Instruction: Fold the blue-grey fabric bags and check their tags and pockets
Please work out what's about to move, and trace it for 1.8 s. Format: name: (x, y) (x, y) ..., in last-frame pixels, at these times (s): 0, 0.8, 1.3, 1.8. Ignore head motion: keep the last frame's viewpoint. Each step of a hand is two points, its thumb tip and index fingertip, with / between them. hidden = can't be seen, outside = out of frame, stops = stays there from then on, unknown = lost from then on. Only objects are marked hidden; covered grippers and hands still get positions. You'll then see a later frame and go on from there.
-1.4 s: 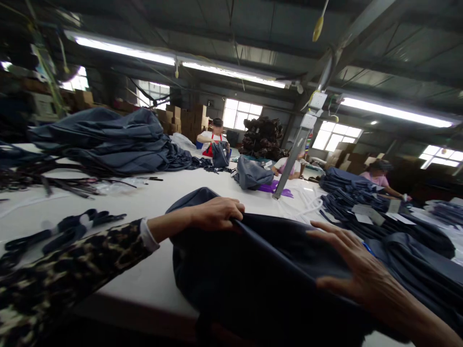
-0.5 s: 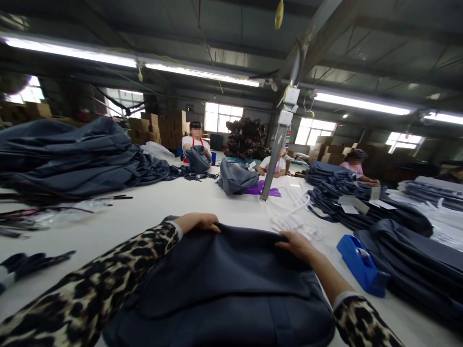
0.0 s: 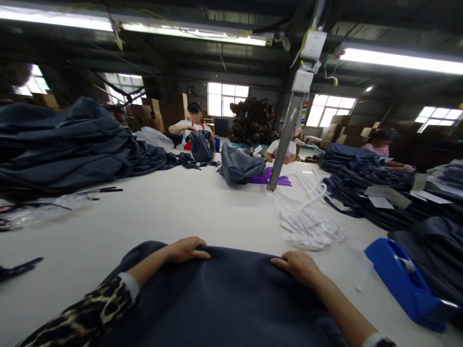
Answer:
blue-grey fabric bag: (224, 304) (229, 296) (256, 293) (224, 295)
right hand: (271, 258)/(284, 270) (264, 263)/(274, 259) (221, 264)/(222, 251) (221, 272)/(226, 249)

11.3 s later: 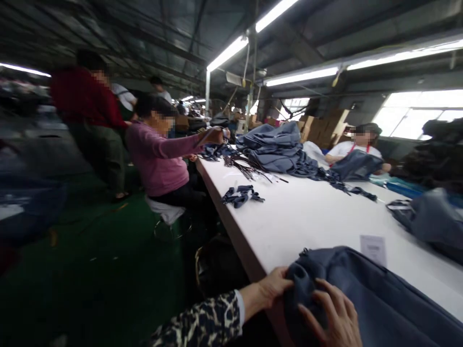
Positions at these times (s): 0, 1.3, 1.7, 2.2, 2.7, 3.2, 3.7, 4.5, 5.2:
blue-grey fabric bag: (376, 304) outside outside outside outside outside outside outside outside
left hand: (310, 292)/(309, 282) (311, 268)/(314, 270) (305, 259)/(311, 271) (306, 279)/(298, 270) (298, 264)/(293, 258) (383, 336)/(404, 328) (371, 338)/(388, 329) unknown

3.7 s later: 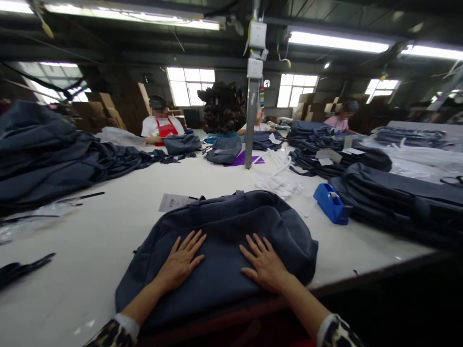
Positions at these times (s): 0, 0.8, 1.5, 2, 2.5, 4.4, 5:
blue-grey fabric bag: (221, 255) (213, 240) (215, 237) (217, 236) (220, 235) (234, 250) (230, 255)
left hand: (202, 253)/(207, 236) (291, 282)/(289, 232) (283, 270)/(291, 257) (275, 276)/(295, 263) (285, 282)/(299, 270) (284, 312)/(300, 278) (295, 309)/(301, 279)
right hand: (243, 266)/(241, 243) (316, 225)/(313, 230) (306, 225)/(300, 227) (324, 246)/(319, 240) (322, 256)/(324, 261) unknown

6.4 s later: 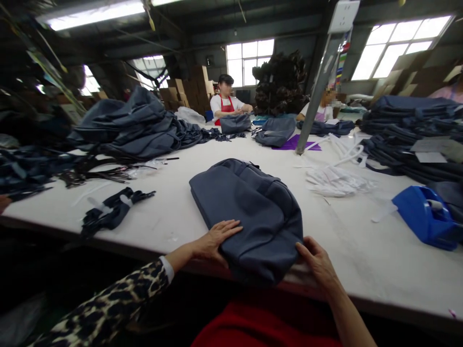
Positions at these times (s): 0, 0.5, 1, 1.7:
left hand: (229, 267)/(242, 228) (235, 238)/(241, 229) (227, 243)/(226, 230) (252, 282)/(249, 257)
right hand: (298, 243)/(300, 249) (267, 267)/(274, 257) (266, 264)/(269, 258) (259, 275)/(261, 269)

